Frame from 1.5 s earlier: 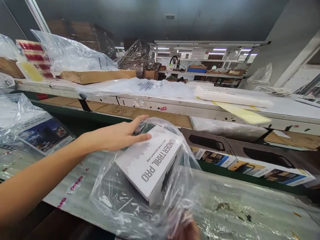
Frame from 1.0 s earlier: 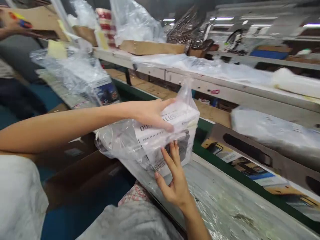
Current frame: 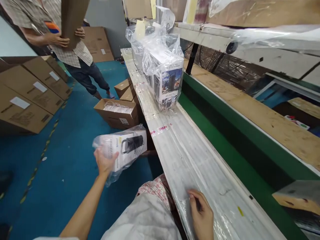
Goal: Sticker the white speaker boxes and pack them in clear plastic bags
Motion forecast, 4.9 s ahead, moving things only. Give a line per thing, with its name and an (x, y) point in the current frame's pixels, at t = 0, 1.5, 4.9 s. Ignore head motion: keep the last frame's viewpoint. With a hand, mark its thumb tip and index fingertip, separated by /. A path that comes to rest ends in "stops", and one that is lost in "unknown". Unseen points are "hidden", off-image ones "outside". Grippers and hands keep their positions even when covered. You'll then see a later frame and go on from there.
white speaker box: (302, 205) (302, 205) outside
right hand: (192, 194)/(188, 193) (192, 195)/(189, 193) outside

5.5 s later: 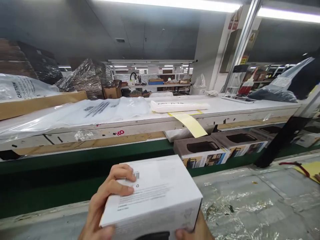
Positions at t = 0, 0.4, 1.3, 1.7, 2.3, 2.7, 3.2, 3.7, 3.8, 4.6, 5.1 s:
white speaker box: (153, 197) (147, 225) (147, 225) (147, 225) (140, 233) (136, 239) outside stops
clear plastic bag: hidden hidden hidden hidden hidden hidden (94, 111) (88, 111) (78, 108) outside outside
yellow sticker sheet: (190, 123) (190, 123) (182, 128) (186, 118) stops
left hand: (111, 221)/(126, 192) (178, 117)/(166, 113) (178, 125)/(177, 114) (161, 143)/(159, 125) outside/(118, 181) outside/(116, 184) (28, 105)/(26, 113) (13, 87)/(17, 94) (5, 79)/(12, 84) unknown

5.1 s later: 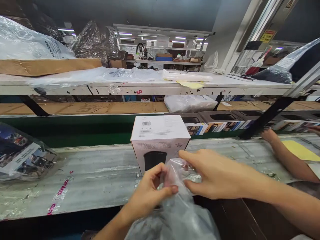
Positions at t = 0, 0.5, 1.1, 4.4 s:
white speaker box: (159, 143) (159, 143) (159, 143) (151, 156)
clear plastic bag: (175, 210) (159, 202) (156, 194) (137, 165)
left hand: (180, 194)/(170, 177) (141, 170)/(134, 171) (133, 159)/(127, 174) (133, 131)/(133, 125)
right hand: (186, 175)/(189, 170) (185, 162)/(195, 166) (195, 164)/(203, 171) (138, 185)/(136, 183)

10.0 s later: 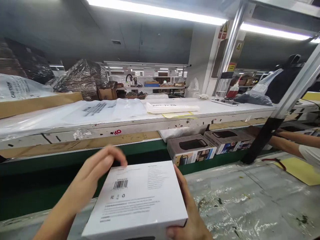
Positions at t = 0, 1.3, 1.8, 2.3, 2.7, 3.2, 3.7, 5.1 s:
white speaker box: (139, 200) (143, 211) (143, 211) (143, 211) (133, 216) (139, 213) (139, 213) (144, 226)
clear plastic bag: (93, 111) (93, 111) (93, 111) (93, 111) (93, 111) (93, 111) (93, 111) (82, 101)
yellow sticker sheet: (178, 115) (173, 130) (175, 124) (183, 119) stops
left hand: (116, 156)/(123, 167) (167, 125)/(167, 117) (169, 121)/(173, 119) (101, 218)/(121, 155) outside/(115, 186) outside/(114, 187) outside/(114, 186) outside
right hand: outside/(173, 168) (171, 122)/(171, 124) (178, 125)/(177, 126) (200, 149)/(202, 151) (123, 210)/(126, 214) (132, 195)/(135, 200) (133, 195)/(134, 200) (132, 192)/(135, 196)

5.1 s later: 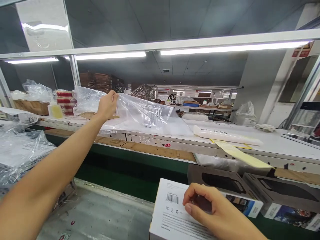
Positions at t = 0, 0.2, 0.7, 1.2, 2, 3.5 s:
clear plastic bag: (146, 115) (148, 115) (170, 126) hidden outside outside
left hand: (117, 96)/(118, 98) (109, 90)/(112, 92) (143, 136)/(144, 131) outside outside outside
right hand: (184, 203)/(184, 209) (197, 188)/(195, 186) (182, 130)/(176, 121) unknown

